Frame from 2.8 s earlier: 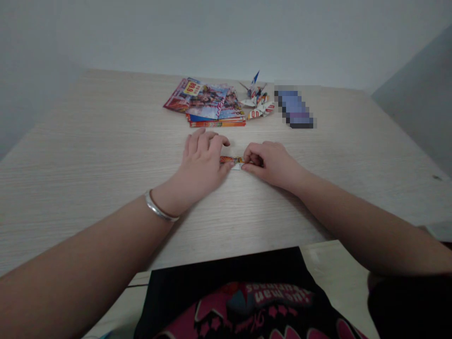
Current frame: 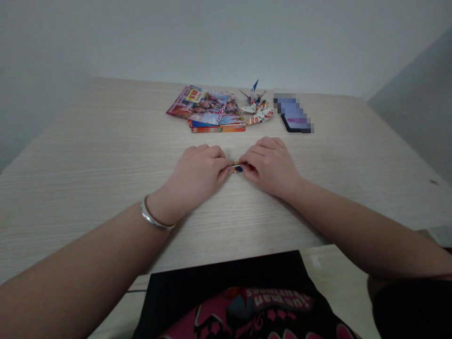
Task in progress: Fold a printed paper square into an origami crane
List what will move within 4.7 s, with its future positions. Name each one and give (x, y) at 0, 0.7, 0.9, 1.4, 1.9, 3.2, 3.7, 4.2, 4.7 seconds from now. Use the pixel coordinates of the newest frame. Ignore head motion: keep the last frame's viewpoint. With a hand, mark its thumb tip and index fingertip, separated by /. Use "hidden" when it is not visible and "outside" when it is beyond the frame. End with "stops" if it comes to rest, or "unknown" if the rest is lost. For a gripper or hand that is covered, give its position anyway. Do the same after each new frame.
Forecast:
right hand: (241, 164)/(240, 166) (240, 160)/(236, 162) (238, 165)/(237, 167) (239, 163)/(238, 165) (240, 167)/(237, 165) (243, 170)/(241, 172) (244, 169)/(238, 166) (245, 170)/(242, 171) (257, 164)/(255, 165)

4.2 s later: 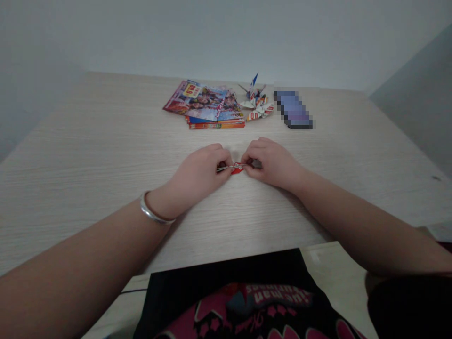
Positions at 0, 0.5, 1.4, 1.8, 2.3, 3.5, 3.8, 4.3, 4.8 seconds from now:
left hand: (229, 168)/(225, 173) (227, 166)/(224, 170) (220, 162)/(217, 168) (235, 167)/(235, 161) (235, 167)/(238, 164) (232, 166)/(230, 169) (233, 168)/(230, 171) (234, 168)/(228, 172) (231, 168)/(230, 169)
right hand: (246, 167)/(242, 168) (259, 160)/(256, 161) (252, 161)/(249, 163) (248, 162)/(246, 161) (247, 162)/(243, 163) (244, 164)/(242, 168) (245, 168)/(245, 170) (245, 165)/(244, 171) (248, 167)/(249, 169)

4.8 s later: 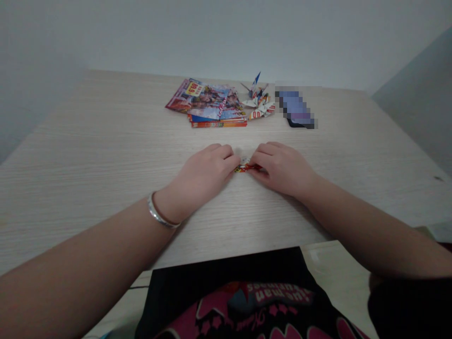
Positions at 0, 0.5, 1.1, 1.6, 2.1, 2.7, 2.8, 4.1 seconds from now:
folded orange and white printed paper: (243, 167) (244, 163) (247, 156) (250, 155) (247, 155) (241, 163) (241, 163) (243, 169)
left hand: (233, 168)/(232, 168) (237, 169)/(237, 167) (238, 173)/(242, 165) (241, 180)/(248, 161) (239, 176)/(249, 163) (234, 166)/(235, 159) (233, 167)/(234, 163) (239, 170)/(236, 165)
right hand: (250, 167)/(251, 169) (254, 161)/(252, 164) (262, 157)/(255, 160) (268, 152)/(262, 154) (257, 156)/(252, 155) (247, 163)/(248, 163) (247, 164)/(249, 164) (243, 163)/(244, 164)

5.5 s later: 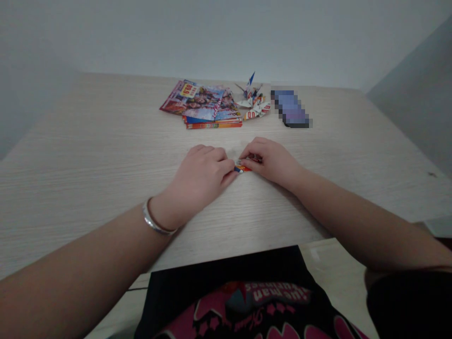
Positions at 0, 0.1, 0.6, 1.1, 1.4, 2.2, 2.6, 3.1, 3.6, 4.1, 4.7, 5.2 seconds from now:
folded orange and white printed paper: (240, 168) (239, 168) (237, 169) (235, 165) (236, 163) (234, 160) (236, 158) (234, 161) (233, 157) (232, 162) (236, 171) (238, 175)
left hand: (235, 173)/(226, 174) (233, 172)/(226, 165) (231, 173)/(232, 164) (227, 166)/(224, 167) (230, 166)/(225, 169) (227, 164)/(225, 174) (231, 164)/(222, 169) (228, 163)/(221, 170) (227, 159)/(225, 166) (227, 163)/(229, 158) (230, 170)/(229, 170) (232, 171)/(231, 177)
right hand: (243, 162)/(243, 163) (242, 164)/(242, 163) (238, 173)/(237, 168) (236, 168)/(239, 167) (238, 164)/(240, 166) (236, 164)/(239, 166) (237, 163)/(242, 167) (238, 162)/(244, 168) (247, 150)/(253, 159) (242, 162)/(235, 159) (241, 169)/(235, 165) (241, 170)/(240, 171)

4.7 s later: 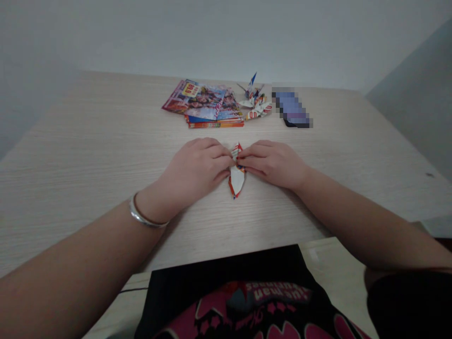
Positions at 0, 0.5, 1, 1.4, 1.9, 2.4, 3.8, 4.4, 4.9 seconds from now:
left hand: (231, 169)/(230, 169) (232, 170)/(232, 176) (232, 167)/(230, 171) (232, 171)/(230, 172) (232, 171)/(229, 173) (233, 168)/(228, 168) (231, 164)/(224, 173) (233, 161)/(223, 170) (234, 163)/(234, 159)
right hand: (242, 168)/(236, 164) (242, 168)/(241, 171) (242, 167)/(243, 170) (243, 170)/(242, 170) (240, 171)/(243, 169) (239, 168)/(240, 168) (238, 162)/(246, 170) stops

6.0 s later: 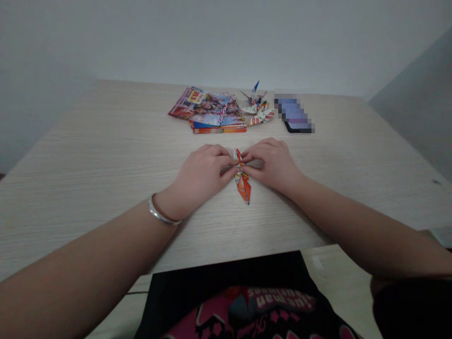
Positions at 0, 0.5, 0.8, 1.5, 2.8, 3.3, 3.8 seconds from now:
left hand: (237, 169)/(235, 168) (234, 170)/(235, 162) (235, 170)/(238, 152) (235, 169)/(229, 159) (235, 174)/(237, 159) (235, 173)/(239, 170) (237, 176)/(238, 173)
right hand: (239, 168)/(242, 165) (240, 170)/(243, 166) (240, 170)/(241, 160) (241, 174)/(238, 163) (248, 166)/(239, 166) (246, 168)/(244, 174) (248, 170)/(247, 172)

